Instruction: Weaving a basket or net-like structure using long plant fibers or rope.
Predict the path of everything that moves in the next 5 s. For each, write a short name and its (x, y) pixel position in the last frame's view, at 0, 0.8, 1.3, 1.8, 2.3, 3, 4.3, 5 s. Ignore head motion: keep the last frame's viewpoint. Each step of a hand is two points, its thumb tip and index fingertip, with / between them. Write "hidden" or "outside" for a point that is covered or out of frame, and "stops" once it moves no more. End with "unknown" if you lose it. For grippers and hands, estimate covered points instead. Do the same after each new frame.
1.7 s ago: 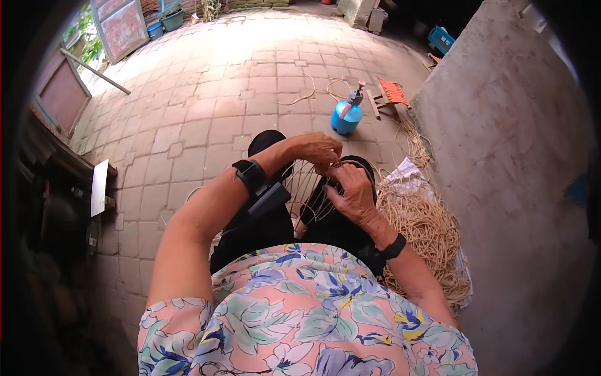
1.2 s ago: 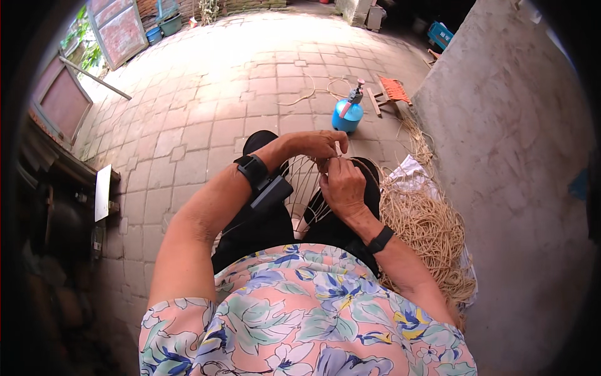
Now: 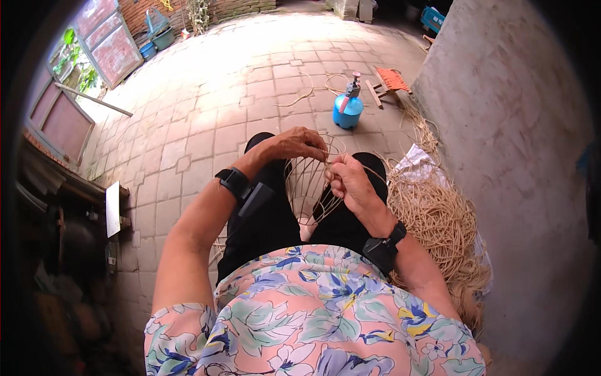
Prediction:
wire basket frame: (314, 183) (319, 172) (319, 170) (323, 173) (324, 172) (319, 177) stops
long twisted fiber weaving strand: (369, 170) (254, 171) (283, 208) (273, 207) (273, 166) (278, 189) (283, 192) (287, 186)
left hand: (322, 159)/(323, 156) (177, 168)/(169, 165) (299, 185)/(299, 181) (164, 183)/(161, 178) (223, 165)/(222, 174) (315, 146)/(320, 143) (324, 158)/(325, 155) (330, 146)/(333, 141)
right hand: (331, 169)/(332, 164) (329, 178)/(318, 189) (319, 185)/(315, 193) (328, 191)/(325, 196) (328, 193)/(330, 193) (334, 138)/(342, 141) (352, 140)/(351, 138) (334, 147)/(328, 144)

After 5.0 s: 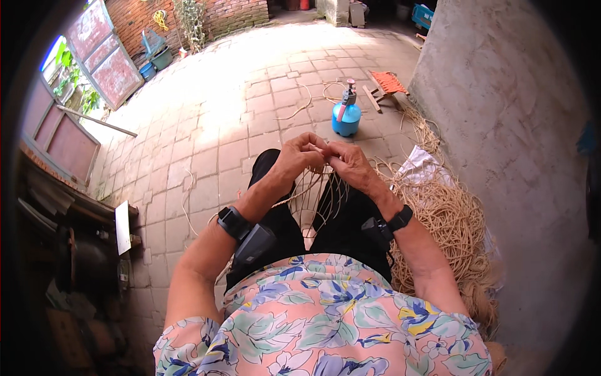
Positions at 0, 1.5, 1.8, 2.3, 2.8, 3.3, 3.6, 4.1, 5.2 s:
long twisted fiber weaving strand: (285, 200) (368, 177) (352, 204) (347, 226) (344, 232) (343, 250) (346, 174) (344, 167) (339, 164)
left hand: (322, 158)/(325, 152) (288, 146)/(294, 156) (300, 148)/(307, 161) (316, 196)/(311, 202) (324, 216)/(317, 217) (321, 171)/(321, 165) (323, 168)/(320, 164) (322, 164)/(325, 161) (342, 166)/(343, 162)
right hand: (327, 158)/(321, 156) (448, 185)/(450, 179) (457, 253)/(461, 252) (356, 175)/(353, 168) (322, 189)/(326, 199) (325, 194)/(330, 206) (357, 176)/(352, 186) (339, 166)/(343, 165) (325, 191)/(328, 181)

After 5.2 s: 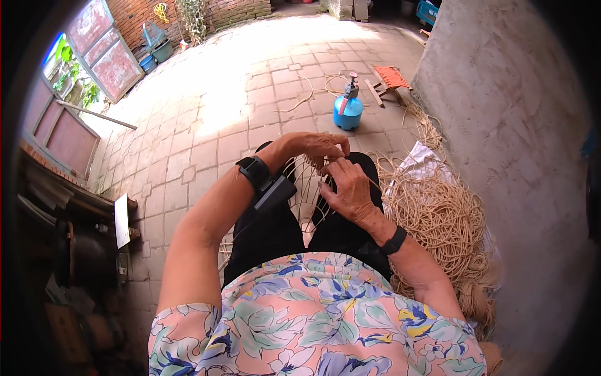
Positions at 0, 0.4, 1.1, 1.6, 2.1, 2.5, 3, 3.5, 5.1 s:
wire basket frame: (310, 186) (313, 188) (314, 185) (312, 184) (313, 173) (313, 170) (312, 177) (317, 178) (314, 174)
long twisted fiber weaving strand: (340, 158) (373, 180) (372, 177) (366, 171) (364, 169) (362, 170) (357, 167) (360, 169) (362, 173)
left hand: (343, 161)/(345, 156) (350, 160)/(349, 157) (343, 164)/(353, 162) (347, 154)/(349, 147) (317, 192)/(319, 186) (311, 188)/(316, 182) (296, 183)/(296, 176) (311, 189)/(307, 152) (315, 195)/(310, 164)
right hand: (325, 185)/(328, 175) (334, 181)/(330, 173) (327, 176)/(333, 174) (328, 179)/(331, 177) (325, 185)/(327, 184) (326, 192)/(319, 189) (336, 187)/(331, 185) (337, 185)/(336, 180) (321, 182)/(323, 187)

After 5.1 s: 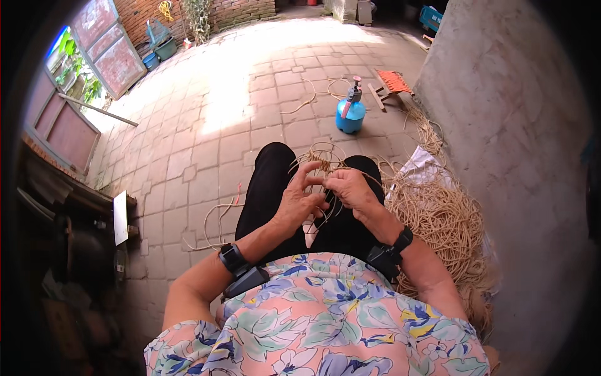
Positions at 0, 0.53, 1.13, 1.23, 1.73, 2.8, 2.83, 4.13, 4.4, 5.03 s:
long twisted fiber weaving strand: (366, 175) (329, 168) (311, 188) (296, 188) (211, 224) (287, 192) (284, 193) (286, 192) (292, 183) (368, 148)
left hand: (320, 196)/(315, 165) (312, 185)/(308, 188) (303, 200)/(297, 201) (274, 187)/(272, 185) (98, 252)/(93, 257) (265, 193)/(261, 197) (245, 182)/(240, 185) (329, 151)/(329, 139) (329, 154)/(332, 144) (323, 151)/(324, 142)
right hand: (325, 183)/(327, 188) (335, 163)/(334, 160) (324, 184)/(322, 177) (318, 194)/(318, 189) (312, 200)/(314, 196) (345, 157)/(345, 152) (346, 157)/(346, 153) (343, 159)/(342, 145) (352, 158)/(349, 148) (463, 244)/(470, 241)

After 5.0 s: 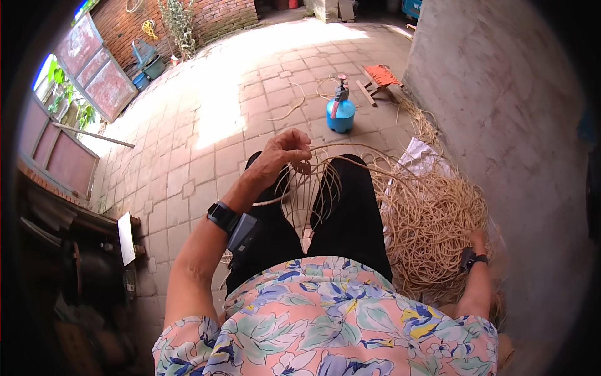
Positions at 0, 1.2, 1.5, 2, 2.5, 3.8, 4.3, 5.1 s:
long twisted fiber weaving strand: (357, 147) (317, 184) (340, 230) (356, 218) (343, 190) (271, 221) (287, 218) (311, 209)
left hand: (307, 156)/(307, 147) (311, 205)/(317, 201) (308, 170)/(307, 164) (313, 169)/(309, 165) (317, 156)/(315, 144) (235, 174)/(231, 160) (298, 145)/(303, 125) (315, 165)/(316, 160)
right hand: (467, 231)/(475, 228) (311, 183)/(319, 187) (312, 183)/(317, 186) (330, 181)/(336, 183) (334, 166)/(338, 165) (325, 197)/(320, 191) (326, 197)/(322, 191) (335, 175)/(333, 169)

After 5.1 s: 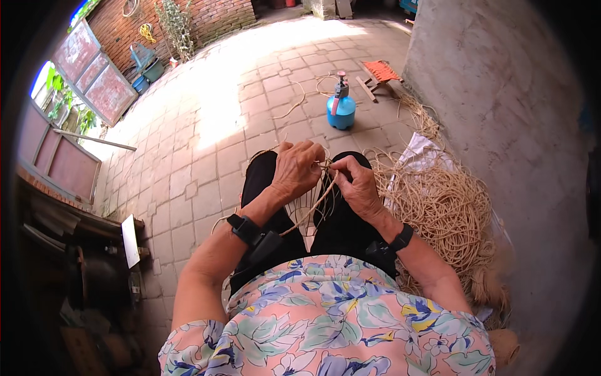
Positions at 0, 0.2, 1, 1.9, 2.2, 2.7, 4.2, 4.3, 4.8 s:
wire basket frame: (313, 191) (311, 193) (304, 191) (310, 183) (314, 177) (313, 178) (302, 178) (302, 178) (313, 189)
long twisted fiber weaving strand: (313, 208) (298, 225) (244, 233) (321, 179) (261, 211) (363, 203) (356, 208) (354, 214) (372, 152)
left hand: (315, 163)/(317, 158) (316, 163)/(320, 156) (326, 163)/(335, 160) (299, 165)/(304, 160) (318, 211)/(335, 200) (324, 213)/(338, 204) (316, 202)/(328, 194) (315, 209)/(325, 202) (322, 151)/(324, 149)
right hand: (336, 173)/(334, 167) (330, 170)/(326, 162) (318, 180)/(323, 179) (326, 197)/(328, 186) (346, 215)/(349, 202) (427, 227)/(431, 229) (479, 245)/(481, 251) (467, 246)/(472, 250) (383, 243)/(377, 242)

